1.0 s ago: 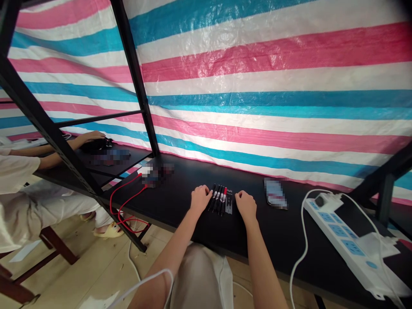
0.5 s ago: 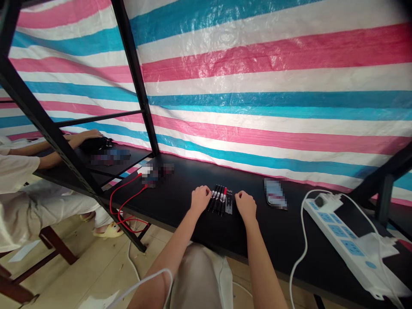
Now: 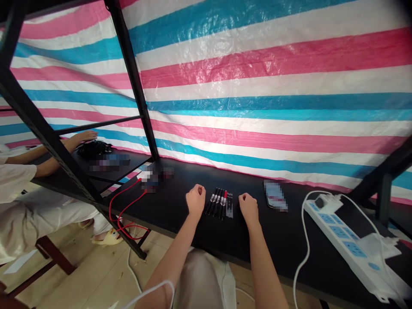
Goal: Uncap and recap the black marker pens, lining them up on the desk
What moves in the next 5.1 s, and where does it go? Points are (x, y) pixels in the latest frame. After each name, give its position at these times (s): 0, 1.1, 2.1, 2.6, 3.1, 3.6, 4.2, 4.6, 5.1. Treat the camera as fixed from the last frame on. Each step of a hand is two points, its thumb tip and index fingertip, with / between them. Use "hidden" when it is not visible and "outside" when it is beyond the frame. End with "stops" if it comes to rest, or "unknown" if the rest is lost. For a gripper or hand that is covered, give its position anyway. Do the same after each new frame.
black pen: (212, 201) (212, 202) (207, 189) (211, 191) (214, 192) (215, 194) (216, 198) (220, 199) (220, 201)
thin pen refill: hidden (233, 205) (244, 200) (248, 204) (251, 208) (248, 205) (248, 196) (245, 193) (244, 193)
left hand: (203, 189)/(203, 191) (213, 195)/(210, 197) (209, 189)/(207, 194) (212, 191)/(209, 197) (215, 193)/(212, 198) (217, 193)/(214, 199) (220, 196)/(218, 196) (222, 198)/(221, 199) (224, 200)/(222, 200)
right hand: (242, 197)/(240, 201) (234, 199)/(237, 202) (245, 200)/(249, 203) (247, 200)/(251, 203) (249, 200)/(250, 204) (252, 198)/(250, 199) (258, 192)/(257, 193) stops

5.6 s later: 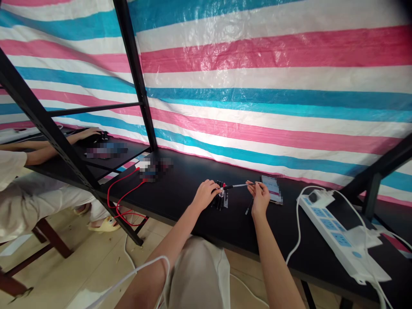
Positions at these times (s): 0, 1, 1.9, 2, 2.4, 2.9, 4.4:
black pen: (220, 190) (201, 178) (195, 182) stops
black pen: (213, 194) (213, 194) (211, 189) (210, 187) (209, 185) (219, 183) (219, 182)
thin pen refill: (248, 209) (249, 206) (249, 195) (247, 194) (244, 193) hidden (250, 191)
left hand: (222, 190)/(220, 191) (203, 180)/(202, 179) (212, 190)/(209, 192) (210, 190)/(208, 191) (209, 187)/(207, 189) (216, 186)/(216, 185) (216, 185)/(216, 185)
right hand: (257, 183)/(257, 184) (248, 195)/(253, 202) (249, 195)/(250, 198) (247, 194)/(248, 199) (244, 191)/(242, 197) unknown

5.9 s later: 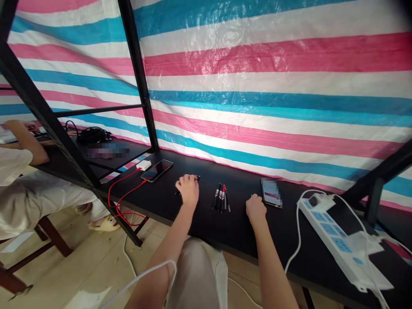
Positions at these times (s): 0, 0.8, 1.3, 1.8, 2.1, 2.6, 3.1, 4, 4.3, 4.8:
black pen: (216, 197) (216, 193) (214, 194) (210, 195) (212, 195) (211, 191) (217, 190) (219, 190) (219, 190) (217, 180)
thin pen refill: hidden (243, 193) (240, 200) (237, 202) (226, 199) (233, 192) (238, 187) (239, 189) (238, 188) hidden
thin pen refill: (230, 199) (230, 199) (230, 199) (230, 199) (230, 199) (230, 199) (230, 199) (230, 199) (230, 199) (243, 199)
left hand: (196, 182)/(196, 180) (219, 197)/(213, 195) (217, 198)/(213, 195) (217, 192)/(213, 195) (219, 194)/(217, 196) (217, 191)/(218, 192) (216, 192)/(219, 190) (218, 192)/(220, 192) (218, 192)/(221, 193) (214, 186)/(215, 187)
right hand: (252, 198)/(253, 200) (247, 197)/(249, 200) (244, 193)/(244, 198) (243, 195)/(242, 199) (238, 194)/(236, 199) (240, 192)/(237, 198) (249, 188)/(244, 187) (251, 187)/(244, 189) (253, 187)/(246, 188) (250, 190)/(249, 188)

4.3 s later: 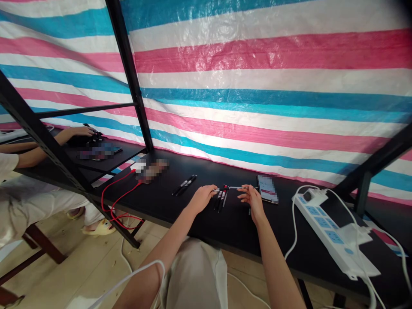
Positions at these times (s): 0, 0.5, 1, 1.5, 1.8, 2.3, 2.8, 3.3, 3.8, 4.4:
black pen: (217, 190) (215, 180) (201, 178) (190, 183) (189, 187) stops
black pen: (219, 198) (219, 198) (219, 198) (219, 198) (219, 198) (215, 197) (211, 193) (216, 187) (218, 189) (221, 187)
thin pen refill: (249, 210) (251, 203) (252, 198) (252, 199) (248, 196) (249, 194) (251, 188) (242, 188) stops
left hand: (216, 192)/(219, 192) (212, 186)/(213, 187) (202, 183)/(202, 181) (192, 185)/(195, 180) (213, 193)/(215, 188) (219, 199)/(220, 195) (212, 198)/(217, 191) (212, 191)/(217, 184) (214, 190)/(220, 185) (212, 189)/(222, 185)
right hand: (251, 185)/(244, 187) (248, 188)/(246, 186) (251, 198)/(253, 200) (252, 198)/(254, 199) (249, 197)/(249, 198) (251, 193)/(249, 195) (250, 189)/(245, 187) (252, 186)/(244, 186) stops

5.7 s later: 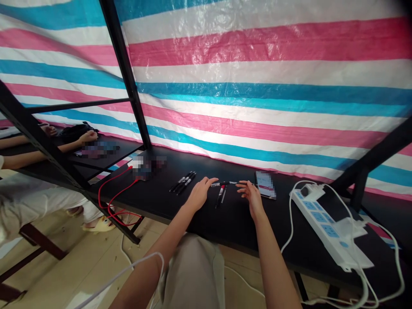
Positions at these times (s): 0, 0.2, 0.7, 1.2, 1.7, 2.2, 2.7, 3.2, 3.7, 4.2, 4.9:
black pen: (216, 184) (216, 186) (216, 184) (199, 181) (190, 180) (188, 185) stops
pen with red grip: (220, 195) (220, 195) (220, 195) (220, 195) (220, 195) (219, 191) (213, 190) (217, 185) (219, 188) (219, 187) (216, 183)
thin pen refill: (223, 195) (223, 195) (224, 196) (226, 194) (227, 190) (233, 189) (238, 181) (246, 184) (242, 184) (242, 183) (238, 172)
left hand: (208, 186)/(218, 179) (212, 187)/(218, 181) (213, 186)/(213, 186) (200, 182)/(197, 183) (191, 183)/(191, 180) (222, 201)/(226, 194) (214, 195)/(214, 190) (213, 187)/(214, 187) (215, 191)/(216, 191) (216, 191)/(216, 191) (213, 185)/(214, 185)
right hand: (249, 181)/(240, 182) (248, 181)/(240, 184) (229, 189)/(225, 188) (227, 194)/(224, 195) (232, 193)/(233, 192) (240, 192)/(241, 194) (244, 187)/(241, 180) (250, 183)/(252, 183) (243, 183)/(247, 184) (244, 183)/(248, 183) (238, 184)/(240, 179)

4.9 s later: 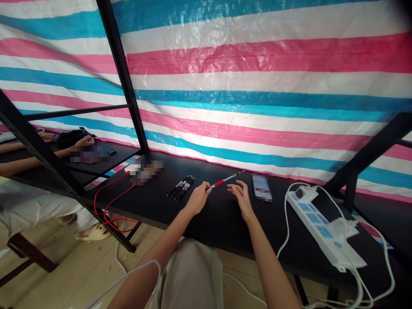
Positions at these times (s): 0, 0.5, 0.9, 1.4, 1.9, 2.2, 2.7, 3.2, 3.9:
pen with red grip: (213, 186) (203, 180) (201, 186) (192, 187) (187, 189) (187, 189) (191, 188) (192, 188) (213, 193)
left hand: (210, 189)/(211, 189) (202, 183)/(204, 185) (200, 186)/(199, 188) (193, 189)/(193, 187) (207, 196)/(206, 194) (209, 197)/(208, 196) (200, 190)/(200, 187) (194, 186)/(190, 188) (215, 194)/(213, 193)
right hand: (234, 187)/(237, 182) (232, 189)/(231, 185) (232, 189)/(229, 188) (234, 188)/(230, 189) (229, 194)/(227, 194) (227, 197)/(224, 197) (228, 197)/(225, 198) (228, 198)/(225, 198) (228, 191)/(223, 187)

